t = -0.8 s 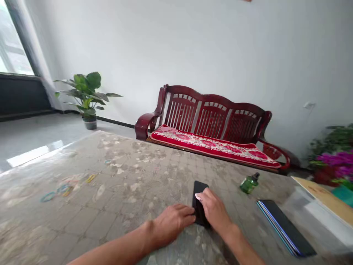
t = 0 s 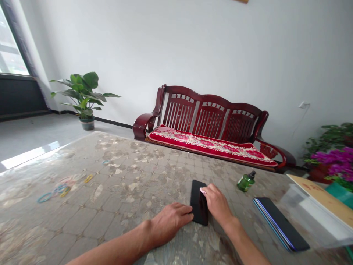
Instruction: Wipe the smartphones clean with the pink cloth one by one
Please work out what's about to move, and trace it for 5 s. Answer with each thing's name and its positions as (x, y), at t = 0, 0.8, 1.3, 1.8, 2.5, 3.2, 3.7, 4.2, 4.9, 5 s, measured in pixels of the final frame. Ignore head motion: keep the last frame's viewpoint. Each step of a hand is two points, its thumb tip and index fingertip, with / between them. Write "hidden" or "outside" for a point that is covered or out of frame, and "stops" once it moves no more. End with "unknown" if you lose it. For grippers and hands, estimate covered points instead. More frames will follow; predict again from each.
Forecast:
black smartphone: (199, 202) (199, 203) (198, 203) (199, 203) (200, 202) (198, 202) (199, 205) (192, 199) (187, 199) (186, 199)
small pink cloth: (203, 191) (198, 191) (193, 189) (197, 189) (208, 187) (215, 185) (215, 185) (212, 187) (189, 200) (189, 200)
left hand: (185, 222)/(195, 222) (186, 222)/(194, 223) (186, 223)/(194, 225) (185, 223)/(195, 225) (184, 218)/(197, 216) (190, 195)/(208, 196) (185, 199)/(197, 187) (179, 208)/(181, 194) (178, 211)/(178, 192) (178, 211)/(179, 193)
right hand: (205, 191)/(200, 193) (200, 191)/(196, 194) (196, 189)/(191, 192) (199, 190)/(194, 192) (211, 187)/(205, 184) (217, 185)/(213, 183) (217, 186)/(213, 183) (214, 188)/(210, 184) (192, 199)/(188, 202) (192, 199)/(187, 201)

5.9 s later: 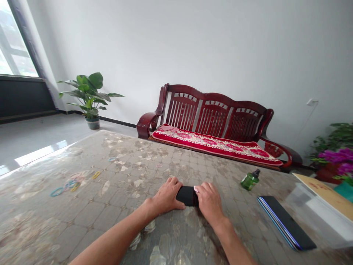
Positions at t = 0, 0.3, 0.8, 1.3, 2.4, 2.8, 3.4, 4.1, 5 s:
small pink cloth: (196, 189) (200, 191) (200, 195) (197, 198) (196, 203) (194, 205) (199, 201) (199, 190) (208, 188)
right hand: (199, 189)/(195, 192) (203, 192)/(199, 194) (203, 195)/(199, 197) (200, 198)/(197, 202) (199, 204)/(197, 209) (198, 205)/(195, 210) (202, 202)/(200, 207) (202, 191)/(198, 191) (209, 187)/(205, 186)

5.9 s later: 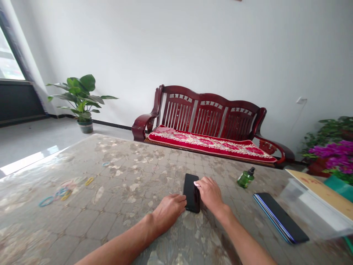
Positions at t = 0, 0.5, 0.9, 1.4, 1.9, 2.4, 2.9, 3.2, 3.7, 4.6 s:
small pink cloth: (197, 183) (194, 199) (189, 188) (187, 181) (187, 180) (187, 183) (189, 186) (194, 185) (191, 189) (192, 188)
right hand: (199, 184)/(196, 186) (198, 200)/(193, 202) (191, 188)/(188, 190) (189, 181)/(186, 184) (189, 180)/(185, 182) (189, 182)/(186, 185) (192, 185)/(189, 187) (196, 184)/(193, 187) (195, 189)/(191, 192) (194, 189)/(190, 191)

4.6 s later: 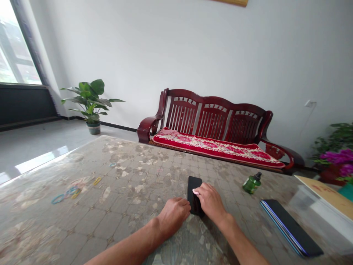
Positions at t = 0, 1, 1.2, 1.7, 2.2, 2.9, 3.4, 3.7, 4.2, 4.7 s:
small pink cloth: (196, 191) (192, 197) (192, 201) (196, 200) (199, 198) (197, 203) (197, 204) (198, 193) (195, 192) (203, 189)
left hand: (188, 211)/(187, 215) (189, 209)/(187, 214) (189, 209)/(187, 214) (190, 211)/(186, 216) (190, 209)/(187, 215) (190, 209)/(188, 214) (190, 208)/(188, 213) (188, 208)/(187, 212) (189, 210)/(188, 214) (199, 222)/(201, 224)
right hand: (199, 192)/(194, 194) (195, 197)/(192, 202) (196, 201)/(192, 206) (199, 199)/(197, 205) (202, 197)/(198, 202) (201, 202)/(197, 208) (201, 204)/(197, 210) (202, 194)/(197, 197) (197, 192)/(193, 195) (205, 189)/(203, 186)

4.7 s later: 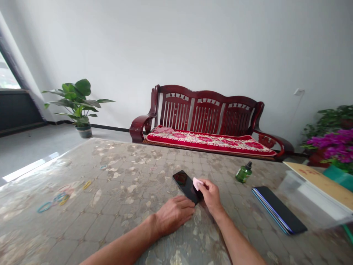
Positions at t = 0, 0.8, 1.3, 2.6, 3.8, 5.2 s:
small pink cloth: (197, 183) (201, 180) (202, 181) (197, 193) (200, 186) (203, 178)
left hand: (193, 215)/(195, 216) (186, 202)/(193, 180) (180, 199)/(183, 181) (183, 200)/(181, 184) (182, 196)/(182, 188) (184, 192)/(181, 191)
right hand: (199, 183)/(197, 180) (203, 180)/(201, 177) (203, 181)/(201, 179) (202, 194)/(198, 196) (203, 188)/(197, 185) (207, 182)/(201, 177)

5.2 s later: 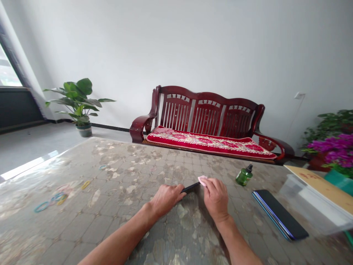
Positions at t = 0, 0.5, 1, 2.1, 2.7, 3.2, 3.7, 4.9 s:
black smartphone: (188, 188) (188, 188) (190, 186) (190, 187) (189, 187) (184, 184) (183, 183) (180, 185)
small pink cloth: (202, 180) (201, 180) (208, 179) (208, 179) (197, 184) (197, 177) (193, 176) (191, 186)
left hand: (183, 194)/(180, 193) (184, 193)/(180, 194) (183, 192)/(178, 193) (179, 191)/(177, 192) (182, 191)/(180, 193) (181, 185)/(177, 192) (182, 185)/(183, 181) (180, 176)/(180, 175)
right hand: (207, 184)/(200, 179) (205, 184)/(199, 179) (209, 180)/(207, 177) (210, 181)/(205, 176) (203, 189)/(195, 180) (201, 182)/(194, 174) (198, 181)/(191, 172) (190, 186)/(184, 184)

